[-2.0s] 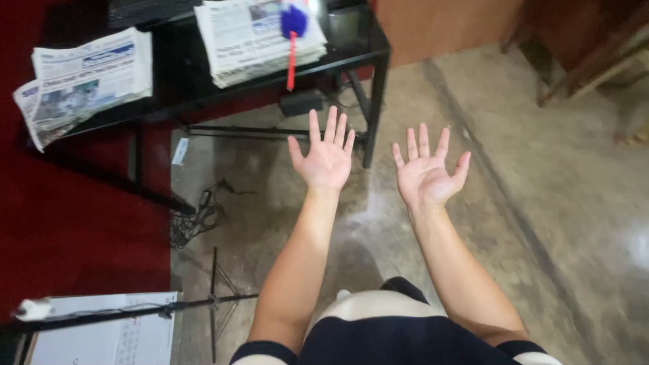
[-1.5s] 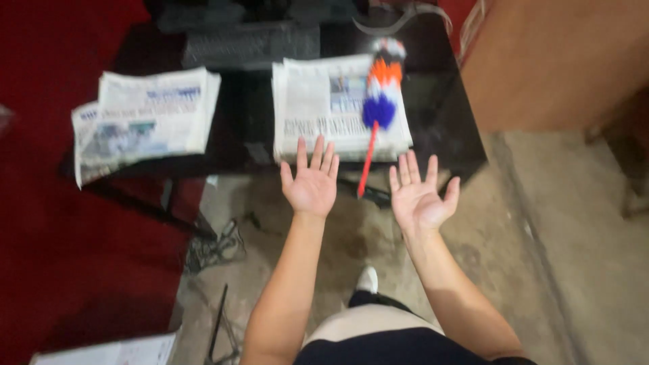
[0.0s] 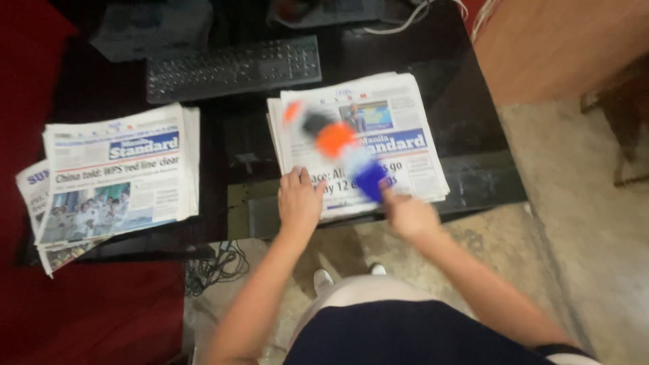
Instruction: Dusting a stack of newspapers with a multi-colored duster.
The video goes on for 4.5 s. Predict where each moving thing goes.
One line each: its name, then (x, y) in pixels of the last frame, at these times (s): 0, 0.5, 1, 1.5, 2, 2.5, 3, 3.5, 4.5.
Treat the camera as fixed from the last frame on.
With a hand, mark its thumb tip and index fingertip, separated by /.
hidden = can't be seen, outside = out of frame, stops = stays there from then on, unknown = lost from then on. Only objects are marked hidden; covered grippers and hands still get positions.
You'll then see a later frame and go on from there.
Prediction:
multi-colored duster with red handle: (355, 162) (361, 163) (399, 149) (362, 169) (386, 154) (391, 154) (391, 153) (390, 153) (422, 143)
Manila Standard newspaper with 'Palace: All systems go' headline: (360, 144) (360, 144) (360, 144) (360, 144) (360, 144) (360, 144) (360, 144) (360, 144) (393, 142)
left hand: (325, 185)/(305, 170) (317, 190)/(291, 164) (318, 187)/(289, 157) (320, 186)/(285, 160) (321, 186)/(287, 162) (322, 186)/(289, 168) (321, 186)/(289, 168) (318, 179)/(288, 168) (338, 182)/(316, 165)
right hand: (391, 218)/(385, 198) (397, 209)/(391, 191) (415, 194)/(413, 177) (394, 214)/(393, 204) (410, 198)/(408, 179) (412, 196)/(410, 187) (410, 197)/(410, 189) (411, 195)/(411, 187) (432, 189)/(433, 175)

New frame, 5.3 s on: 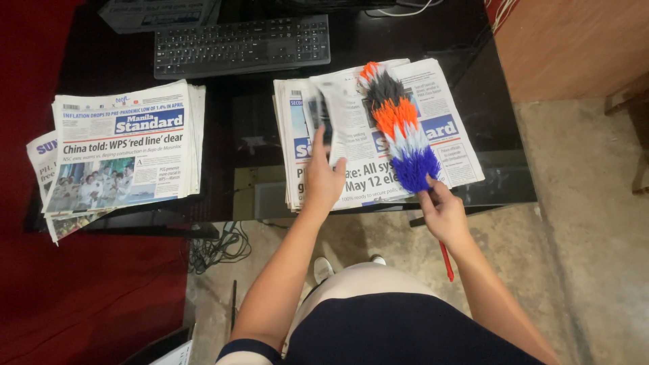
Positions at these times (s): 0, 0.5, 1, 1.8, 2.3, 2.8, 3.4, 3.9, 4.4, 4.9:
multi-colored duster with red handle: (408, 147) (407, 147) (408, 145) (421, 135) (394, 146) (378, 159) (355, 174) (357, 186) (369, 179) (369, 172)
Manila Standard newspaper with 'Palace: All systems go' headline: (398, 132) (397, 133) (395, 132) (357, 116) (356, 118) (360, 141) (358, 141) (353, 143) (358, 132) (374, 128)
left hand: (342, 163)/(320, 129) (346, 167)/(335, 153) (342, 191)/(343, 185) (282, 117)/(279, 113) (342, 222)/(335, 200) (319, 215)/(319, 191) (294, 190)/(273, 176) (301, 147)/(275, 132) (292, 140)/(281, 128) (303, 127)/(300, 133)
right hand: (421, 195)/(422, 184) (421, 194)/(424, 184) (423, 191)/(423, 176) (430, 195)/(433, 176) (413, 196)/(411, 178) (410, 216)/(407, 192) (391, 217)/(385, 198) (387, 229)/(383, 215) (397, 222)/(397, 215) (396, 218)/(395, 205)

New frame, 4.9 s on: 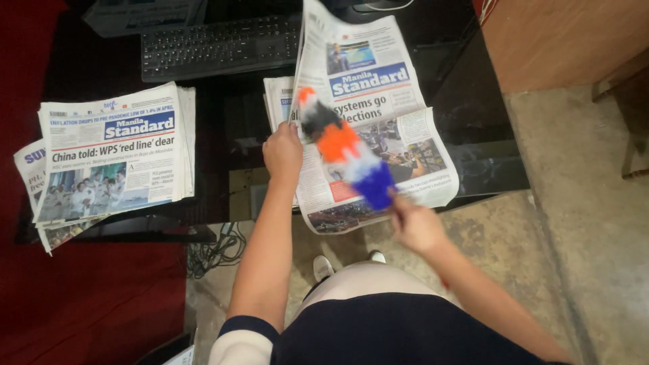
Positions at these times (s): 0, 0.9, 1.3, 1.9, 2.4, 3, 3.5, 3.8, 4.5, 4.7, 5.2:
multi-colored duster with red handle: (362, 168) (473, 142) (474, 154) (497, 137) (494, 127) (512, 138) (510, 157) (474, 162) (385, 188) (376, 187) (361, 178)
Manila Standard newspaper with 'Palace: All systems go' headline: (365, 124) (367, 131) (415, 129) (457, 114) (461, 107) (463, 101) (473, 110) (391, 140) (348, 142) (330, 146) (317, 160)
thick newspaper stack with 'PH ranks 2nd' headline: (347, 137) (367, 138) (417, 125) (458, 105) (463, 91) (467, 94) stops
left hand: (294, 125)/(292, 132) (315, 139)/(299, 143) (367, 129)/(344, 131) (397, 103)/(374, 95) (397, 99)/(382, 100) (381, 97)/(381, 94) (388, 101)/(387, 97) (311, 130)/(312, 125) (308, 165)/(292, 155) (295, 165)/(278, 153) (276, 175)/(260, 157)
right hand: (390, 214)/(389, 200) (478, 193)/(481, 180) (480, 207)/(485, 191) (494, 185)/(500, 169) (496, 177)/(502, 161) (514, 190)/(518, 175) (515, 208)/(521, 193) (486, 214)/(486, 200) (406, 235)/(407, 217) (399, 236)/(397, 224) (384, 223)/(384, 211)

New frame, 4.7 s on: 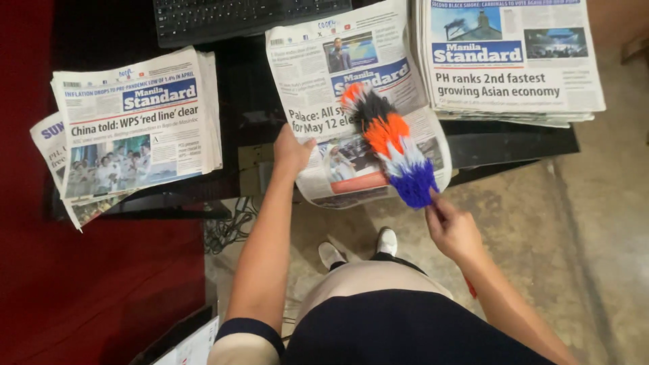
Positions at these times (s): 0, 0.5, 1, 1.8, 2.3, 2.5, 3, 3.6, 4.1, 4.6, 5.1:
multi-colored duster with red handle: (404, 162) (388, 154) (363, 168) (363, 130) (373, 129) (368, 133) (387, 130) (503, 107) (593, 26) (570, 26) (560, 48)
Manila Standard newspaper with 'Palace: All systems go' headline: (357, 120) (349, 134) (354, 130) (340, 138) (340, 138) (340, 138) (346, 158) (342, 136) (338, 130) (420, 96) (464, 98)
thick newspaper stack with 'PH ranks 2nd' headline: (507, 56) (507, 56) (507, 56) (507, 56) (507, 56) (507, 56) (507, 56) (507, 56) (481, 56) (508, 60) (453, 70)
left hand: (316, 142)/(298, 130) (300, 151)/(282, 133) (328, 159)/(309, 137) (321, 156)/(313, 139) (324, 163)/(315, 146) (305, 203)/(272, 202) (294, 216)/(294, 210) (294, 163)/(285, 155) (266, 139)/(268, 123) (314, 100)/(309, 80) (402, 89)/(392, 79)
right hand: (428, 211)/(425, 199) (412, 199)/(411, 187) (397, 208)/(401, 198) (388, 181)/(387, 156) (390, 178)/(395, 160) (386, 181)/(390, 165) (412, 172)/(414, 158) (506, 153)/(510, 152) (557, 63)/(562, 61) (537, 72)/(547, 54) (520, 86)/(532, 81)

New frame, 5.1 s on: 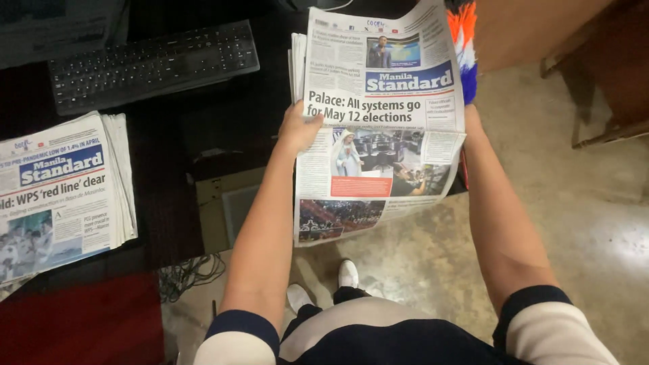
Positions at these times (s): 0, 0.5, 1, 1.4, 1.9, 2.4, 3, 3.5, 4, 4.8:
multi-colored duster with red handle: (469, 71) (456, 77) (407, 140) (419, 176) (406, 175) (399, 182) (397, 181) (464, 162) (449, 171) (436, 174)
Manila Standard newspaper with 'Palace: All systems go' headline: (381, 127) (376, 139) (343, 126) (350, 126) (351, 120) (341, 128) (342, 124) (345, 143) (339, 142) (336, 152)
thick newspaper stack with 'PH ranks 2nd' headline: (373, 96) (364, 121) (345, 131) (345, 131) (345, 131) (345, 131) (345, 131) hidden hidden hidden
left hand: (323, 120)/(313, 110) (316, 148)/(300, 138) (283, 125)/(273, 127) (351, 182)/(344, 177) (402, 229)/(412, 218) (402, 224)/(400, 219) (394, 228)/(391, 224) (411, 268)/(415, 255) (405, 271)/(406, 264) (423, 217)/(408, 205)
right hand: (437, 109)/(450, 102) (440, 105)/(451, 116) (425, 201)/(420, 189) (433, 233)/(433, 223) (438, 223)/(432, 223) (429, 230)/(420, 225) (424, 228)/(418, 224) (448, 219)/(454, 219) (436, 234)/(448, 233) (414, 231)/(427, 243)

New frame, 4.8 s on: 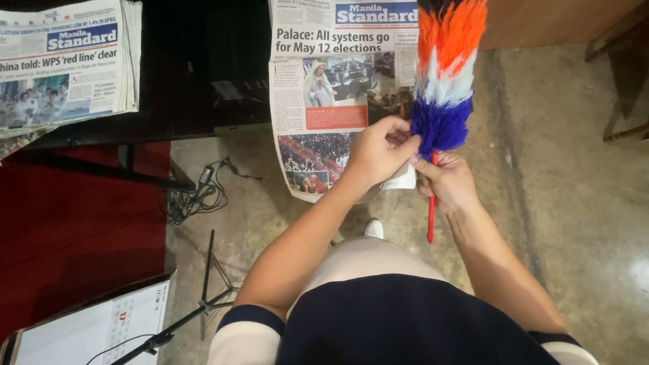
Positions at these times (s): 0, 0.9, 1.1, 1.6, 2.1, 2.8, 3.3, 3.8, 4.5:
multi-colored duster with red handle: (443, 96) (446, 93) (431, 98) (537, 92) (539, 98) (491, 38) (433, 25) (491, 27) (413, 48)
Manila Standard newspaper with 'Palace: All systems go' headline: (347, 61) (348, 65) (345, 66) (361, 92) (280, 87) (301, 108) (282, 93) (319, 69) (325, 66)
left hand: (422, 140)/(410, 131) (409, 148)/(399, 145) (411, 151)/(405, 149) (265, 57)/(261, 56) (79, 174)/(71, 183) (142, 145)/(144, 128) (109, 82)/(98, 32) unknown
right hand: (411, 155)/(421, 169) (407, 154)/(419, 161) (403, 159)/(415, 165) (475, 139)/(473, 140) (475, 142)/(473, 149) (465, 95)/(468, 96) (427, 90)/(435, 88) (473, 82)/(475, 84) (425, 110)/(417, 95)

